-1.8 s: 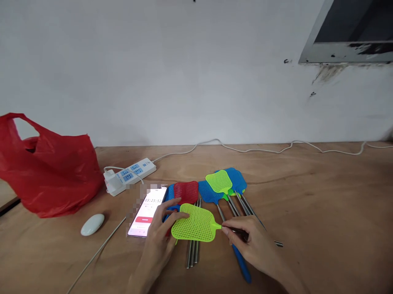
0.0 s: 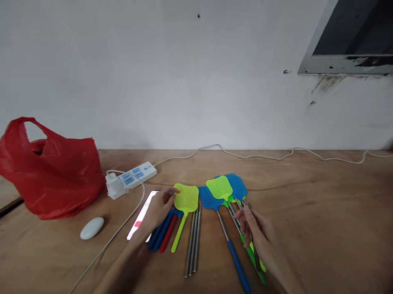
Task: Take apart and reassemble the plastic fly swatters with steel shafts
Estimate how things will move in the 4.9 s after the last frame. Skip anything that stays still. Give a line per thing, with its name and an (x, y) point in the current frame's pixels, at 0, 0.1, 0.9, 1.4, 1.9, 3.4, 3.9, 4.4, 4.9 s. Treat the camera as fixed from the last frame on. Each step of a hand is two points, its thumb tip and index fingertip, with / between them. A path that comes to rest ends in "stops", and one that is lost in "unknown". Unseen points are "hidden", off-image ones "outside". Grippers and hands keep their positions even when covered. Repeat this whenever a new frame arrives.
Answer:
telescopic steel shaft: (254, 237) (252, 236) (233, 226) (225, 231) (216, 238) (198, 234) (198, 247) (211, 242) (194, 233)
left hand: (177, 195)/(180, 194) (175, 196)/(180, 195) (196, 225)/(201, 219) (204, 242)/(201, 256) (189, 251)/(189, 264) (162, 241)/(164, 250) (180, 250)/(180, 255) (202, 253)/(195, 271) (192, 239)/(187, 261)
right hand: (246, 207)/(235, 220) (248, 206)/(238, 219) (244, 205)/(236, 216) (234, 222)/(236, 227) (237, 223)/(239, 228) (246, 230)/(245, 225) (223, 243)/(225, 243) (235, 222)/(234, 224) (235, 214)/(231, 210)

